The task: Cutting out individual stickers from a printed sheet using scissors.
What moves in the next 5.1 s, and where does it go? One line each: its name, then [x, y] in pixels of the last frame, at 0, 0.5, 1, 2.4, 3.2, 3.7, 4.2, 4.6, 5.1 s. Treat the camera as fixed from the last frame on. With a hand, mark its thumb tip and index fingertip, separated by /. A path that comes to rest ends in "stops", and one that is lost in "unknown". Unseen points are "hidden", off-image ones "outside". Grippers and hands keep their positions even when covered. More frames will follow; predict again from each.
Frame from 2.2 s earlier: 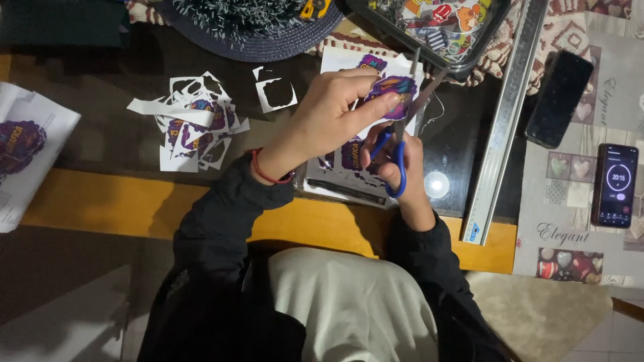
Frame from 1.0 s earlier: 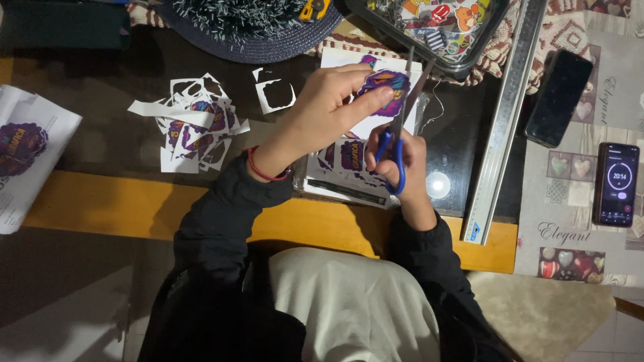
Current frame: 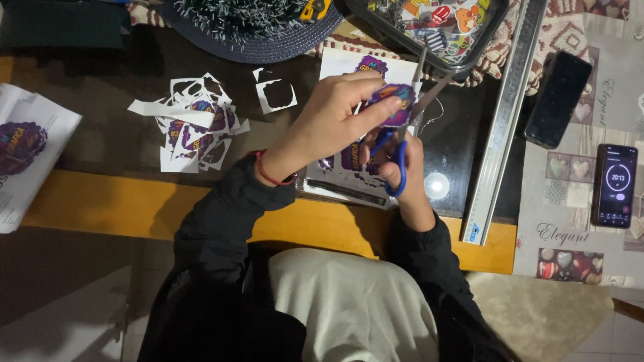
blue-handled scissors: [402, 128] [402, 128] [402, 127] [395, 119] [379, 131] [378, 129] [379, 129] [381, 129] [386, 130]
purple logo sticker with trimmed edge: [390, 105] [385, 106] [388, 110] [374, 94] [362, 111] [361, 109] [361, 108] [362, 108] [371, 111]
left hand: [399, 96]/[378, 114] [392, 97]/[364, 118] [394, 100]/[366, 122] [377, 92]/[382, 81] [365, 95]/[352, 102] [366, 93]/[356, 101] [366, 92]/[356, 100] [366, 91]/[360, 98] [376, 95]/[364, 102]
right hand: [380, 177]/[363, 138] [381, 182]/[365, 145] [382, 176]/[365, 142] [375, 152]/[367, 136] [369, 172]/[355, 147] [368, 173]/[354, 147] [368, 174]/[360, 155] [366, 172]/[361, 155] [372, 170]/[364, 153]

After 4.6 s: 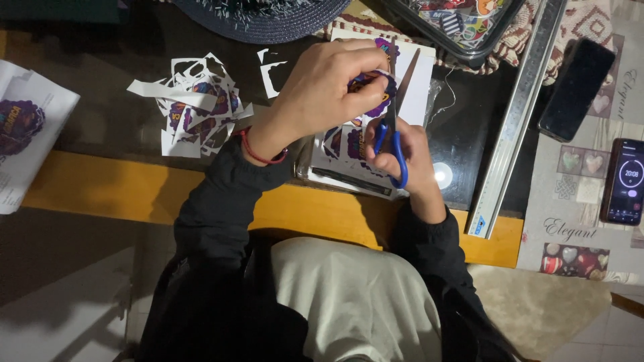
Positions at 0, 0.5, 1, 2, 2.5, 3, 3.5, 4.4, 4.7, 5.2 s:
blue-handled scissors: [391, 117] [397, 118] [394, 117] [403, 118] [402, 117] [396, 117] [399, 116] [413, 114] [409, 114] [407, 115]
purple logo sticker with trimmed edge: [373, 94] [382, 97] [373, 81] [386, 94] [382, 91] [376, 78] [380, 87] [399, 81] [397, 79] [394, 83]
left hand: [378, 75]/[371, 82] [389, 79]/[375, 86] [389, 72]/[380, 74] [404, 82]/[401, 80] [402, 79]/[397, 81] [398, 75]/[387, 76] [403, 82]/[394, 81] [402, 84]/[366, 95] [404, 74]/[364, 87] [403, 77]/[371, 90]
right hand: [374, 161]/[369, 144] [381, 160]/[372, 141] [376, 160]/[374, 145] [390, 160]/[369, 136] [386, 160]/[375, 145] [382, 162]/[373, 149] [385, 162]/[371, 147] [389, 156]/[381, 138] [387, 157]/[378, 133] [388, 158]/[376, 134]

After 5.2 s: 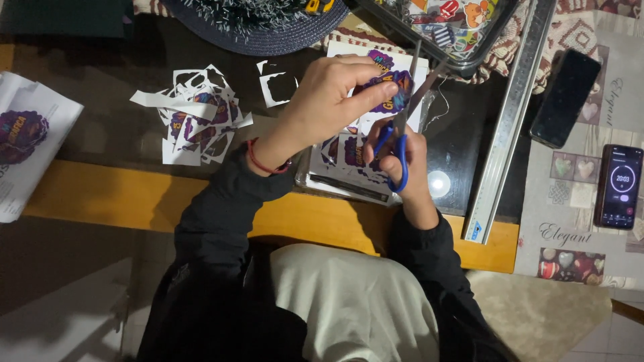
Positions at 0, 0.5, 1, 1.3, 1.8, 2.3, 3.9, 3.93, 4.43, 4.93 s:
blue-handled scissors: [401, 123] [396, 122] [399, 124] [398, 124] [403, 125] [403, 122] [424, 100] [424, 99] [427, 107] [433, 109]
left hand: [397, 86]/[367, 98] [390, 84]/[350, 94] [398, 91]/[370, 99] [397, 89]/[372, 99] [402, 96]/[368, 106] [398, 94]/[356, 105] unknown
right hand: [383, 163]/[372, 141] [379, 164]/[372, 153] [384, 167]/[368, 142] [382, 167]/[371, 148] [390, 164]/[370, 138] [386, 163]/[376, 152] [450, 107]/[396, 116] [450, 107]/[396, 116] [455, 109]/[403, 115] [458, 112]/[408, 114]

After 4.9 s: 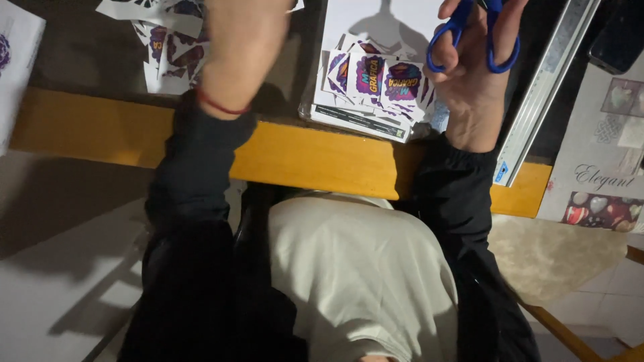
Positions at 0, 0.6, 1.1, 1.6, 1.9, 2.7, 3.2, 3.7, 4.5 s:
blue-handled scissors: [477, 10] [473, 9] outside [460, 1] [435, 18] [453, 21] [451, 22] [444, 21] [453, 23]
purple logo sticker on white paper square: [370, 75] [370, 75] [370, 73] outside outside outside outside outside outside
right hand: [512, 11]/[441, 21] [508, 8]/[437, 17] [504, 1]/[431, 17] [463, 34]/[410, 30] [420, 69]/[393, 39] [426, 70]/[408, 33] [422, 72]/[410, 39] [414, 80]/[408, 55] [426, 77]/[410, 45]

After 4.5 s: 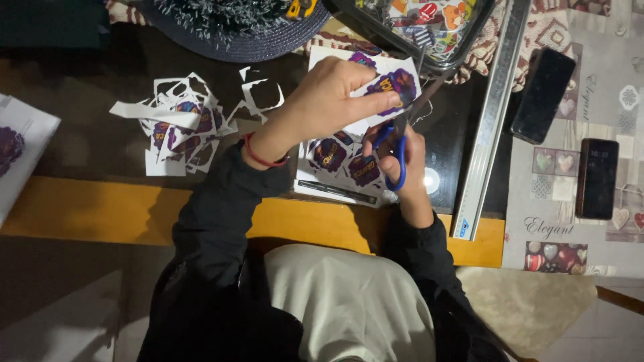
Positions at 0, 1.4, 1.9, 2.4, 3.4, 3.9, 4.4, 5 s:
purple logo sticker on white paper square: [392, 89] [383, 80] [391, 89] [384, 83] [380, 86] [390, 96] [377, 92] [387, 98]
left hand: [395, 96]/[340, 91] [388, 85]/[338, 89] [394, 90]/[345, 94] [389, 86]/[343, 91] [389, 86]/[341, 94] [396, 94]/[350, 97] [389, 93]/[345, 102] [400, 92]/[355, 103]

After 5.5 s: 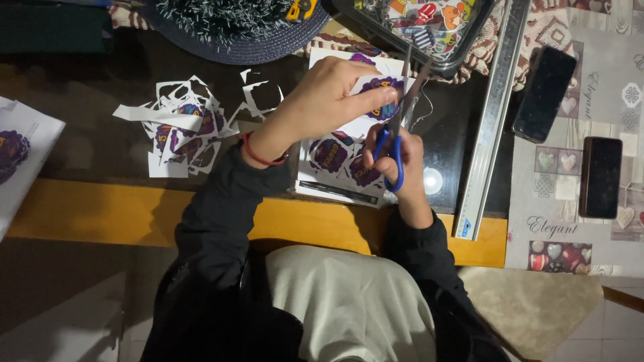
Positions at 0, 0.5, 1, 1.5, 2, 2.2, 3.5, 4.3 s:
purple logo sticker on white paper square: [380, 97] [375, 88] [374, 87] [383, 101] [379, 98] [385, 104] [391, 90] [385, 85]
left hand: [395, 93]/[346, 102] [390, 86]/[353, 101] [387, 78]/[357, 94] [397, 90]/[375, 102] [393, 91]/[367, 101] [398, 94]/[367, 106] [390, 90]/[342, 93] [390, 85]/[337, 96]

